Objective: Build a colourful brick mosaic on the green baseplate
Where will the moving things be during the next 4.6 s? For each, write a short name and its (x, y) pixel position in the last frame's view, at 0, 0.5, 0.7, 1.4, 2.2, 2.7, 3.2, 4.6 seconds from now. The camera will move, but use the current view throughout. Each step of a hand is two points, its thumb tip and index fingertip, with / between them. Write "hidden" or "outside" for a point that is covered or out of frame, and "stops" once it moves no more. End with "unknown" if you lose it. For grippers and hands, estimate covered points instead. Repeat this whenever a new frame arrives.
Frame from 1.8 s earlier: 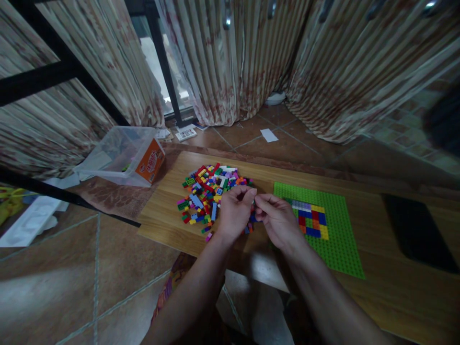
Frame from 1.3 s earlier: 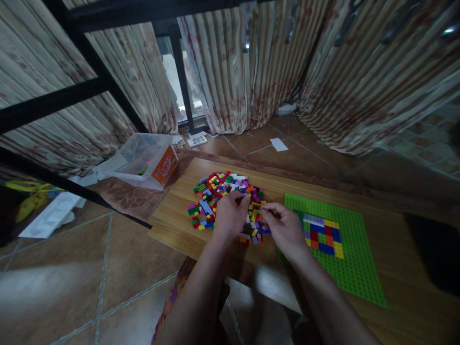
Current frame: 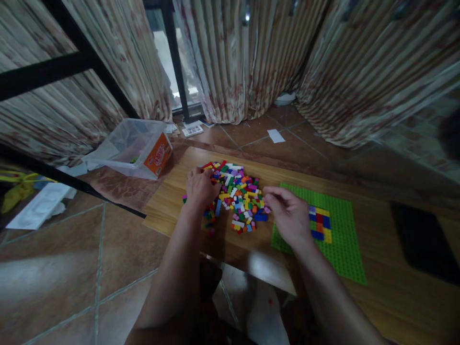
long red brick: hidden hidden hidden hidden (263, 195) (267, 191) (268, 192) (273, 194)
left hand: (219, 185)/(214, 174) (222, 187)/(215, 181) (222, 181)/(215, 182) (218, 190)/(216, 183) (266, 188)/(260, 190) (263, 182)/(261, 199) unknown

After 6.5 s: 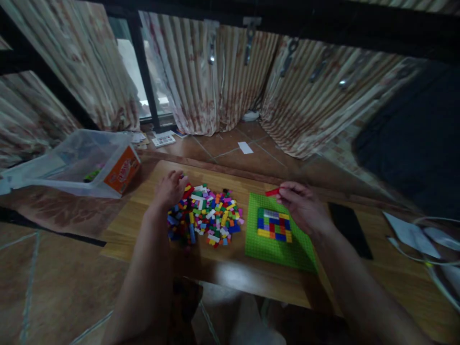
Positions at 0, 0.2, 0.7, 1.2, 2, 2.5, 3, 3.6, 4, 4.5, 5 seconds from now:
long red brick: (272, 192) (297, 213) (271, 205) (266, 204) (261, 207) (260, 209) (261, 210) (262, 210) (262, 211) (266, 210) (266, 210)
left hand: (188, 179)/(186, 175) (192, 180)/(189, 181) (237, 192)/(233, 186) (263, 207)/(264, 201) (259, 209)/(261, 203) (260, 210)/(262, 203) (262, 211)/(265, 207) (261, 207)/(265, 209) (258, 209)/(262, 215) (258, 207)/(262, 202) (261, 212)/(262, 204)
right hand: (279, 191)/(281, 189) (308, 214)/(307, 209) (285, 207)/(279, 206) (280, 207)/(275, 205) (275, 211)/(271, 210) (275, 212)/(269, 212) (276, 212)/(270, 211) (275, 209)/(270, 207) (273, 210)/(269, 208) (282, 204)/(276, 205) (273, 212)/(270, 213)

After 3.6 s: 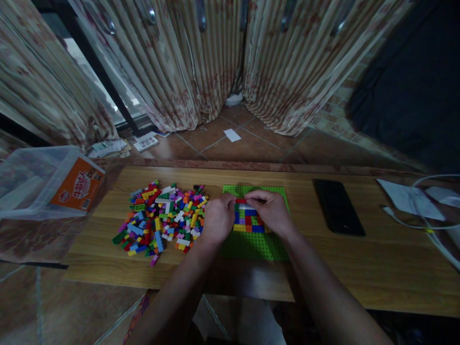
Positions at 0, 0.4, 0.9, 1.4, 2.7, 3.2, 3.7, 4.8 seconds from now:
long white brick: hidden hidden hidden hidden (131, 196) (185, 197) (250, 197) (255, 201)
left hand: (233, 200)/(239, 202) (231, 202)/(237, 207) (229, 201)/(235, 194) (232, 206)/(235, 197) (155, 199)/(154, 198) (150, 198)/(152, 196) (240, 195)/(243, 195) (247, 198)/(253, 191)
right hand: (248, 200)/(243, 198) (247, 201)/(243, 200) (254, 193)/(249, 195) (245, 204)/(245, 204) (244, 201)/(243, 201) (255, 190)/(249, 193) (260, 192)/(253, 192) (259, 200)/(255, 202)

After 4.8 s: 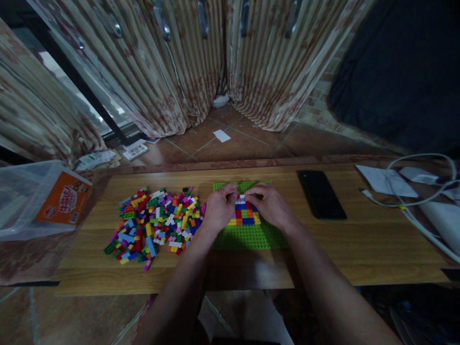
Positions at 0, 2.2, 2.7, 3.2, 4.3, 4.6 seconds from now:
right hand: (246, 196)/(243, 198) (257, 187)/(256, 189) (269, 186)/(261, 184) (270, 189)/(260, 184) (199, 233)/(197, 227) (198, 236)/(198, 233)

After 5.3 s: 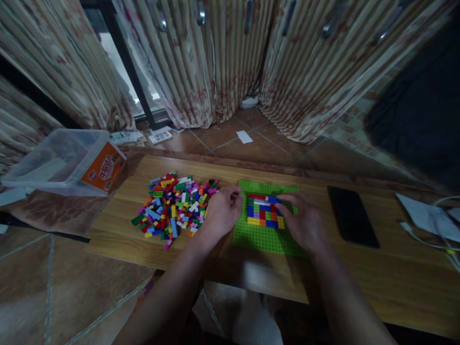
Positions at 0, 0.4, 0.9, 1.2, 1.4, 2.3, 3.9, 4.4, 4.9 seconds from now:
dark blue brick: (275, 200) (264, 201) (264, 200) (263, 200) (263, 200) (264, 204) hidden (264, 203) (264, 203)
left hand: (240, 196)/(245, 196) (251, 194)/(256, 188) (259, 196)/(263, 194) (259, 194)/(264, 197) (257, 194)/(264, 197) (262, 197)/(267, 200) (243, 198)/(253, 196) (193, 192)/(205, 180) (174, 183)/(189, 172)
right hand: (277, 203)/(275, 200) (269, 203)/(266, 199) (271, 197)/(270, 193) (269, 197)/(267, 195) (269, 197)/(267, 195) (268, 196)/(266, 196) (259, 197)/(264, 198) (181, 189)/(178, 184) (193, 198)/(186, 193)

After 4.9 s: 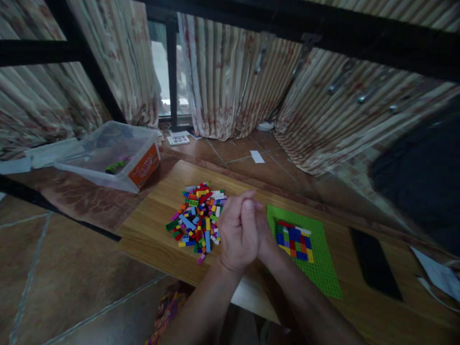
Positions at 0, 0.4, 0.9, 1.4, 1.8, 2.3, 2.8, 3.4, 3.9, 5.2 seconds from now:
dark green brick: hidden (314, 231) (317, 237) (302, 237) (297, 237) (297, 238) (297, 238) (297, 239) hidden (298, 240)
left hand: (249, 204)/(257, 194) (274, 207)/(275, 205) (291, 223)/(289, 219) (289, 227)/(291, 224) (290, 233)/(293, 227) (291, 232)/(294, 225) (291, 235)/(293, 226) (289, 234)/(290, 222) (289, 234)/(293, 230) (194, 176)/(192, 177)
right hand: (239, 215)/(230, 208) (314, 235)/(310, 227) (321, 244)/(313, 234) (304, 243)/(299, 235) (294, 242)/(293, 235) (302, 240)/(296, 236) (301, 238)/(295, 235) (301, 238)/(294, 238) (300, 238)/(293, 238) (247, 239)/(243, 230)

